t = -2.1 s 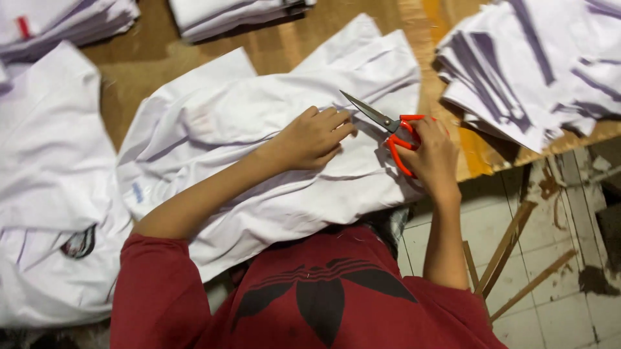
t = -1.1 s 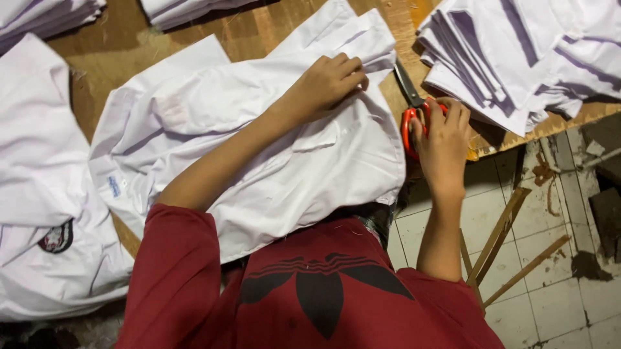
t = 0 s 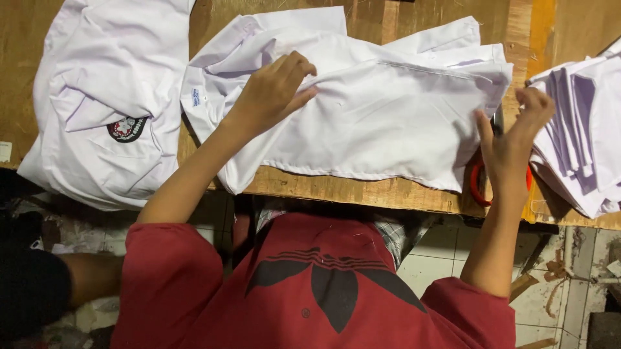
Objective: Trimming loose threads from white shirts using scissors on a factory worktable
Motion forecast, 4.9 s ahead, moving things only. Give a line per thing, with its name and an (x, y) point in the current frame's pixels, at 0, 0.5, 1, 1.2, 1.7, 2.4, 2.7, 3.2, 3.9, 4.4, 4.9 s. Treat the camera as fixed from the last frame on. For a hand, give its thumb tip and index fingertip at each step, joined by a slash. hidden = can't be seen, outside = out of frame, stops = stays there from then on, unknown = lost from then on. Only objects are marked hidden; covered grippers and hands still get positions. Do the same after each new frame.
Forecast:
white shirt with blue collar label: (344, 107) (336, 103) (337, 99) (337, 100) (342, 89) (347, 90) (347, 90) (346, 92) (349, 91) (347, 95) (342, 94)
left hand: (314, 90)/(306, 76) (301, 184)/(297, 148) (213, 165)/(246, 151) (186, 162)/(224, 151) (183, 82)/(201, 78) (235, 56)/(241, 67) (232, 55)/(239, 66) (237, 57)/(245, 64) (225, 68)/(232, 76) (224, 67)/(230, 76) (185, 83)/(209, 71)
right hand: (476, 110)/(510, 95) (374, 168)/(371, 163) (433, 163)/(425, 151) (451, 167)/(445, 159) (499, 130)/(489, 128) (370, 137)/(376, 106) (359, 120)/(354, 110) (377, 113)/(375, 104) (384, 133)/(383, 123) (366, 141)/(361, 132) (437, 164)/(423, 149)

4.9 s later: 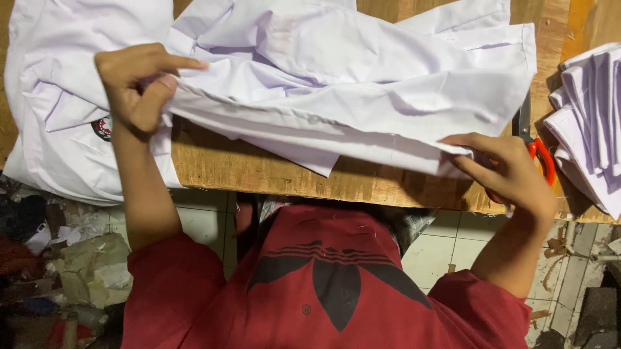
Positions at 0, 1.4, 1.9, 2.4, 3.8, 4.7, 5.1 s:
red-handled scissors: (524, 136) (524, 136) (524, 136) (524, 136) (532, 140) (547, 142) (496, 145)
white shirt with blue collar label: (351, 87) (358, 96) (349, 93) (347, 92) (339, 93) (340, 88) (337, 86)
left hand: (169, 78)/(196, 62) (225, 39)/(225, 31) (352, 136)/(373, 117) (408, 133)/(420, 121) (434, 100)/(428, 98) (439, 90)/(433, 91) (434, 88)/(428, 91)
right hand: (455, 163)/(440, 146) (494, 126)/(501, 118) (438, 126)/(447, 110) (439, 117)/(444, 111) (501, 165)/(544, 146) (538, 154)/(525, 155) (478, 174)/(509, 144)

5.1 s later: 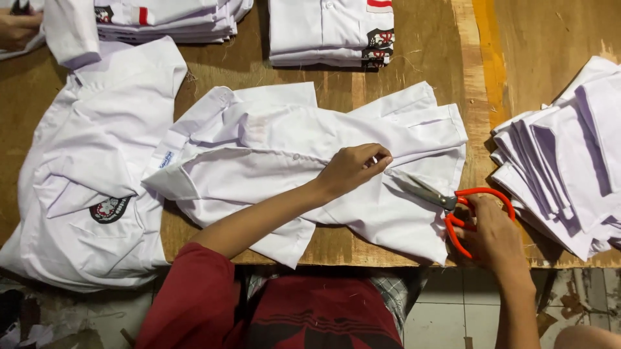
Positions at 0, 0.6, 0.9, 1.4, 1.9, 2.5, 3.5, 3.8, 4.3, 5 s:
red-handled scissors: (449, 204) (447, 199) (448, 200) (454, 192) (431, 185) (416, 182) (405, 190) (403, 189) (394, 183) (393, 177)
left hand: (389, 162)/(386, 164) (389, 164)/(386, 164) (391, 165)/(387, 165) (391, 195)/(391, 201) (370, 196)/(364, 199) (343, 156)/(338, 153) (340, 156)/(336, 150) (341, 153)/(336, 152) (342, 155)/(339, 156) (333, 153)/(335, 156)
right hand: (452, 232)/(471, 202) (452, 217)/(469, 196) (458, 216)/(470, 193) (455, 213)/(471, 191) (438, 206)/(451, 183) (425, 206)/(436, 175) (417, 210)/(423, 182) (413, 208)/(422, 180) (408, 199)/(416, 177) (409, 193)/(417, 172)

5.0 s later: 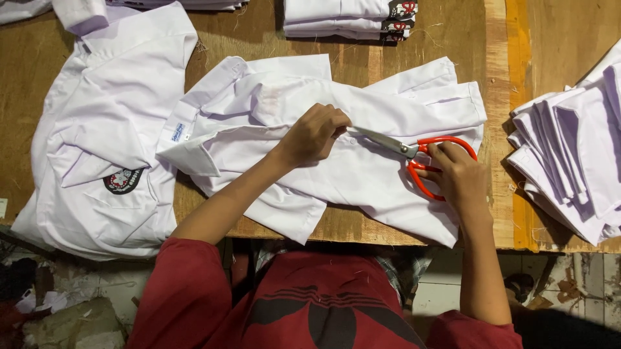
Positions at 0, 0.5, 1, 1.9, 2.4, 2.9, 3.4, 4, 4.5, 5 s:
red-handled scissors: (409, 151) (400, 145) (377, 141) (370, 138) (365, 139) (381, 132) (414, 143) (417, 146) (488, 124) (405, 122)
white shirt with blue collar label: (325, 147) (322, 148) (324, 148) (321, 144) (319, 145) (320, 144) (324, 144) (328, 149) (375, 142) (375, 146)
left hand: (344, 127)/(346, 131) (331, 192)/(340, 183) (300, 124)/(294, 123) (300, 120)/(294, 122) (302, 121)/(297, 122) (318, 147)/(310, 149) (355, 211)/(354, 201) (354, 144)/(351, 119) (369, 134)/(380, 114) (263, 137)/(260, 123)
right hand: (418, 172)/(428, 150) (406, 164)/(416, 139) (386, 161)/(394, 136) (380, 154)/(386, 128) (378, 155)/(384, 130) (387, 152)/(398, 128) (415, 172)/(432, 144) (427, 166)/(439, 144) (489, 145)/(508, 123) (410, 143)/(416, 120)

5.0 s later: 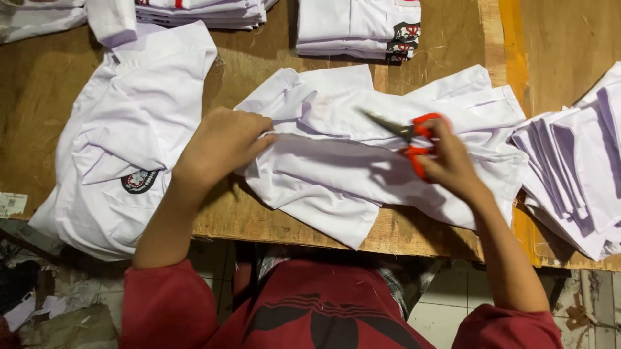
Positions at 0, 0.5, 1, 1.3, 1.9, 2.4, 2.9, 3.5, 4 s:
red-handled scissors: (408, 133) (371, 114) (380, 112) (375, 120) (384, 124) (377, 127) (376, 124) (375, 120) (369, 124)
left hand: (272, 141)/(271, 129) (295, 118)/(291, 107) (328, 123)/(323, 119) (327, 121)/(319, 118) (316, 100)/(313, 103) (313, 96)/(310, 99) (313, 96)/(310, 100) (317, 105)/(314, 106) (324, 147)/(313, 135)
right hand: (412, 153)/(417, 130) (376, 133)/(383, 116) (377, 131)/(389, 110) (375, 139)/(384, 115) (386, 143)/(395, 117) (385, 149)/(391, 117) (387, 142)/(392, 115) (386, 139)/(391, 112) (368, 141)/(382, 119)

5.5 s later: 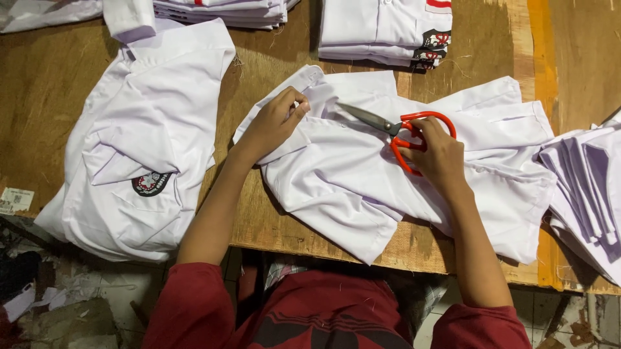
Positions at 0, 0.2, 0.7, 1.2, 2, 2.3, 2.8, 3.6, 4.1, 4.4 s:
red-handled scissors: (394, 130) (373, 143) (374, 136) (366, 129) (367, 119) (363, 116) (363, 114) (401, 127) (423, 126) (421, 126)
left hand: (306, 105)/(303, 109) (305, 105)/(300, 108) (311, 107)/(303, 110) (306, 105)/(297, 108) (300, 99)/(291, 108) (299, 98)/(290, 108) (294, 98)/(291, 109) (331, 139)/(328, 136) (363, 168)/(367, 155) (347, 166)/(348, 164)
right hand: (396, 149)/(408, 124) (380, 156)/(390, 133) (382, 151)/(389, 126) (378, 146)/(382, 120) (381, 130)/(385, 106) (378, 123)/(383, 101) (377, 123)/(382, 103) (405, 141)/(418, 120) (415, 140)/(438, 126) (416, 140)/(437, 128)

